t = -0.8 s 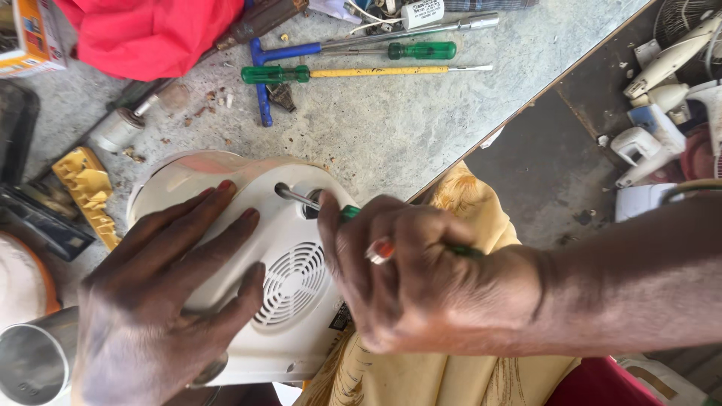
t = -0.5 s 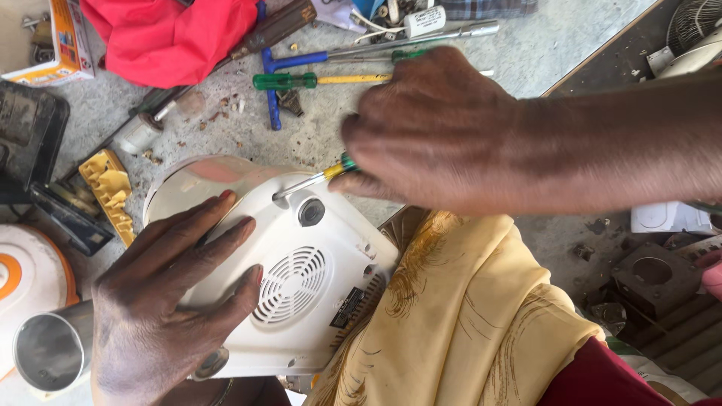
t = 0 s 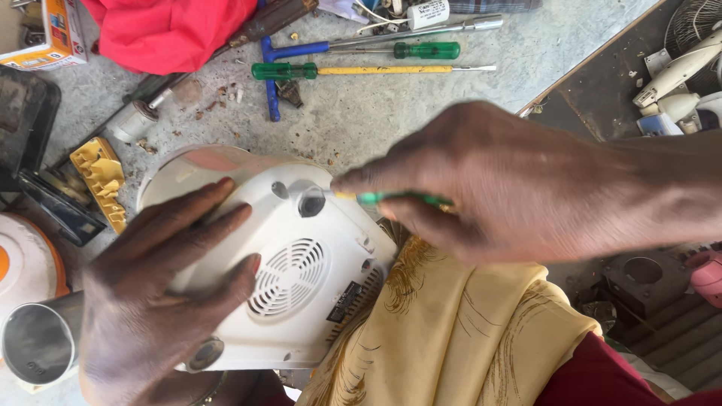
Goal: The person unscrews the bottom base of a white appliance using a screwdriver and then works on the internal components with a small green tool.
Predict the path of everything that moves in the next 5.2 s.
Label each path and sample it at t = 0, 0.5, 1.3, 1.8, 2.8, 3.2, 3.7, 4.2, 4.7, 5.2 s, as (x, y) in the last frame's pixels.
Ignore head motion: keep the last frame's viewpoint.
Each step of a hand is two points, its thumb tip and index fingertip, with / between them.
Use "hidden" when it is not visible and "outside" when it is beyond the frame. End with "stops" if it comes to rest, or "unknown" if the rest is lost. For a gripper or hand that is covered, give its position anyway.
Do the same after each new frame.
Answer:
white mixer grinder base: (264, 255) (268, 265) (251, 273) (254, 269) (251, 272) (262, 268) (265, 262) (267, 267) (264, 270) (277, 261)
green-handled screwdriver with short yellow collar: (352, 196) (338, 225) (376, 259) (370, 246) (343, 250) (366, 211) (377, 199) (339, 177) (367, 188) (380, 194)
left hand: (258, 263)/(247, 214) (253, 299)/(227, 235) (278, 311)/(232, 249) (280, 303)/(232, 241) (282, 299)/(235, 234) (282, 285)/(235, 226) (297, 265)/(252, 207) (298, 253)/(259, 196) (294, 274)/(255, 220) (293, 259)/(257, 206)
right hand: (385, 214)/(337, 198) (381, 230)/(351, 216) (462, 297)/(389, 241) (464, 290)/(384, 221) (424, 315)/(361, 248) (431, 245)/(383, 186) (397, 218)/(382, 208) (429, 187)/(380, 152) (468, 165)/(381, 148) (429, 204)/(383, 177)

